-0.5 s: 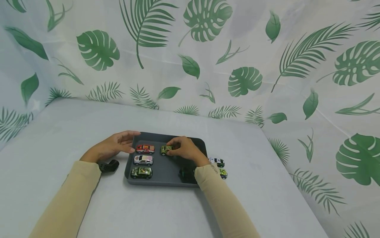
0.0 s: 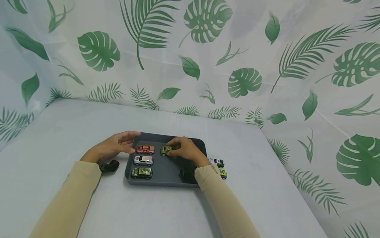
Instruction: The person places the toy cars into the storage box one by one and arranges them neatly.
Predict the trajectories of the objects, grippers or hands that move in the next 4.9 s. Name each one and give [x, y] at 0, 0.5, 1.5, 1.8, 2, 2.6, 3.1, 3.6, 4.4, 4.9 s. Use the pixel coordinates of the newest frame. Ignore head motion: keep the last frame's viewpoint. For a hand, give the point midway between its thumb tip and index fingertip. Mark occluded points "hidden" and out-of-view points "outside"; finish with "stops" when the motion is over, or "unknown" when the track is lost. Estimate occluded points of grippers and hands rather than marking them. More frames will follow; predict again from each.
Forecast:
right hand: [174, 150] [176, 148] [182, 151] [186, 152] [190, 153] [198, 155] [204, 155] [215, 153] [221, 155] [223, 157]

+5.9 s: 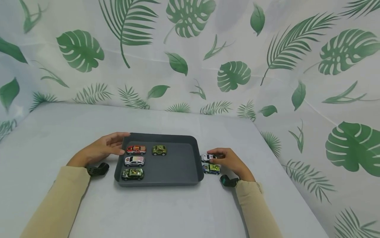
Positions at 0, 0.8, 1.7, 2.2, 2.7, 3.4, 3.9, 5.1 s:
white and black toy police car: [209, 158] [209, 158] [209, 152] [203, 152] [195, 153] [183, 157] [174, 160] [161, 161]
right hand: [215, 157] [215, 157] [216, 151] [211, 152] [203, 153] [191, 157] [181, 160] [169, 160]

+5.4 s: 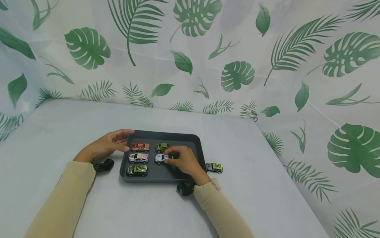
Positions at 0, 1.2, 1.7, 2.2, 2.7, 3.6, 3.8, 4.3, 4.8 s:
right hand: [171, 158] [179, 159] [186, 160] [196, 157] [208, 157] [219, 162] [219, 164] [220, 167] [220, 163]

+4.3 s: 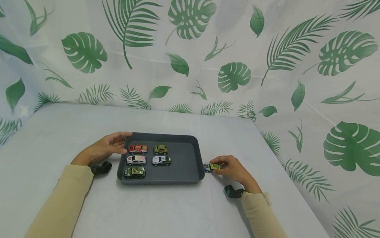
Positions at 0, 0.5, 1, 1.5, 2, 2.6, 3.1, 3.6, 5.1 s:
lime green and blue toy car: [212, 167] [211, 164] [212, 163] [209, 162] [201, 162] [191, 163] [184, 165] [175, 166] [160, 172]
right hand: [218, 167] [217, 163] [218, 162] [215, 162] [207, 162] [197, 163] [191, 164] [182, 165] [169, 171]

